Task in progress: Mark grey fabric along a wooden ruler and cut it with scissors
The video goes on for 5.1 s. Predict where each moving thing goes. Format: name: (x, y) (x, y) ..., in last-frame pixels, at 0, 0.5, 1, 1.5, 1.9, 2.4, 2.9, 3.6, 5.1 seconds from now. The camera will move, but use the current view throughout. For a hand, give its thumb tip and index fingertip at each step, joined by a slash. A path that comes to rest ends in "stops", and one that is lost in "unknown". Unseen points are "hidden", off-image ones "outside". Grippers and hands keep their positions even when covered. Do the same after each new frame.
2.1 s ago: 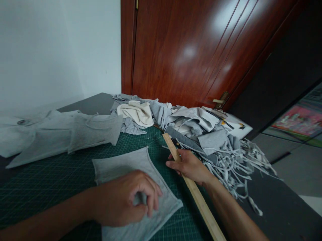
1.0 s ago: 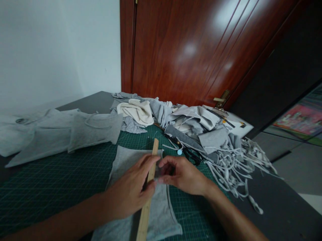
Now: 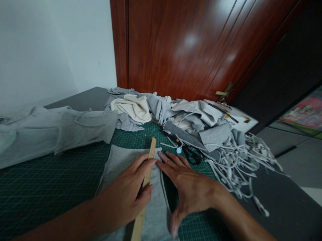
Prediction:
wooden ruler: (145, 189) (145, 191) (138, 190) (139, 190) (139, 190) (139, 189) (132, 187) (133, 188) (135, 191)
left hand: (147, 183)/(159, 161) (149, 184)/(160, 161) (144, 180)/(159, 157) (144, 180)/(160, 155) (145, 180)/(160, 156) (143, 181)/(159, 156) (143, 166)/(154, 149) (141, 168)/(154, 150) (144, 169)/(155, 152)
right hand: outside/(155, 160) outside/(158, 158) outside/(158, 160) outside/(157, 161) outside/(153, 169) (151, 230)/(144, 182) (121, 220)/(128, 194) outside/(158, 163) outside/(155, 160)

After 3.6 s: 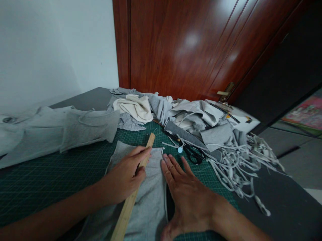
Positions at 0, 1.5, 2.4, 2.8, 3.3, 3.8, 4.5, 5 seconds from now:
wooden ruler: (135, 185) (137, 189) (155, 187) (156, 188) (155, 188) (156, 188) (154, 186) (157, 188)
left hand: (143, 167)/(156, 149) (146, 167)/(157, 151) (156, 173)/(165, 161) (158, 175)/(168, 162) (153, 228)/(165, 158) (151, 226)/(165, 158) (144, 223)/(159, 159) (150, 225)/(163, 161)

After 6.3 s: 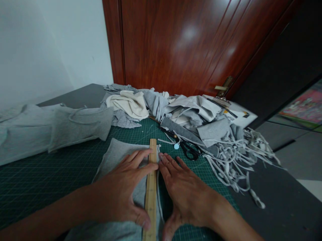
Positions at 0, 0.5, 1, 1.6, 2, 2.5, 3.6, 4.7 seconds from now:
light blue tailor's chalk: (177, 146) (177, 146) (177, 146) (177, 146) (177, 146) (177, 146) (145, 207) (161, 221)
left hand: (148, 227)/(159, 167) (149, 227)/(158, 167) (148, 227)/(158, 166) (148, 227)/(158, 167) (150, 228)/(158, 164) (150, 238)/(157, 166) unknown
right hand: outside/(154, 161) outside/(155, 161) outside/(154, 161) outside/(154, 161) outside/(153, 161) (168, 186)/(163, 153) (148, 203)/(147, 209) (164, 236)/(151, 228)

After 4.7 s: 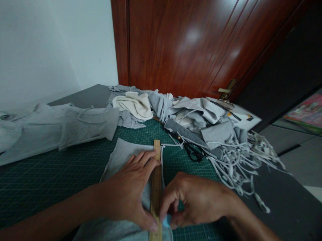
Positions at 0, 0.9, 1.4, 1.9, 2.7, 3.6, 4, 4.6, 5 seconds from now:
light blue tailor's chalk: (167, 220) hidden hidden hidden (166, 226) (166, 215) (166, 206) (166, 191) (163, 197)
right hand: (170, 235)/(156, 227) outside/(163, 239) outside/(164, 240) outside (168, 229)/(159, 233) (167, 217)/(164, 223) (162, 193)/(167, 194) (164, 190)/(168, 193) (165, 194)/(167, 198)

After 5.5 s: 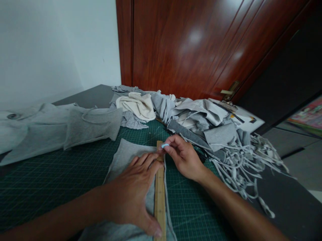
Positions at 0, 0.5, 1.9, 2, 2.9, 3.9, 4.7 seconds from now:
light blue tailor's chalk: (165, 145) (169, 150) hidden hidden (165, 154) hidden (168, 157)
right hand: (164, 146)/(165, 148) (167, 147)/(170, 149) (164, 149)/(166, 149) (165, 149)/(166, 150) (165, 150)/(165, 152) (165, 155)/(165, 156) (163, 157)/(169, 159)

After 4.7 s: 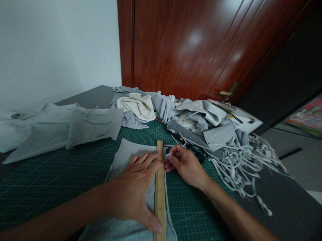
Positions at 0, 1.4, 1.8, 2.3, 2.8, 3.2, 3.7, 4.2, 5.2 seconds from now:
light blue tailor's chalk: (168, 156) hidden hidden (164, 187) (169, 190) (170, 190) (172, 191) (172, 191) (168, 162)
left hand: (158, 229)/(163, 168) (160, 238)/(162, 166) (162, 228)/(163, 165) (162, 228)/(164, 168) (166, 203)/(166, 173) (166, 193)/(167, 176) (166, 195)/(164, 188) (161, 195)/(163, 188) (158, 196)/(167, 185)
right hand: (163, 156)/(168, 157) (168, 158)/(166, 157) (167, 163)/(166, 164) (167, 186)/(165, 190) (169, 193)/(167, 197) (169, 193)/(169, 198) (172, 193)/(169, 199) (173, 193)/(169, 197) (167, 164)/(168, 162)

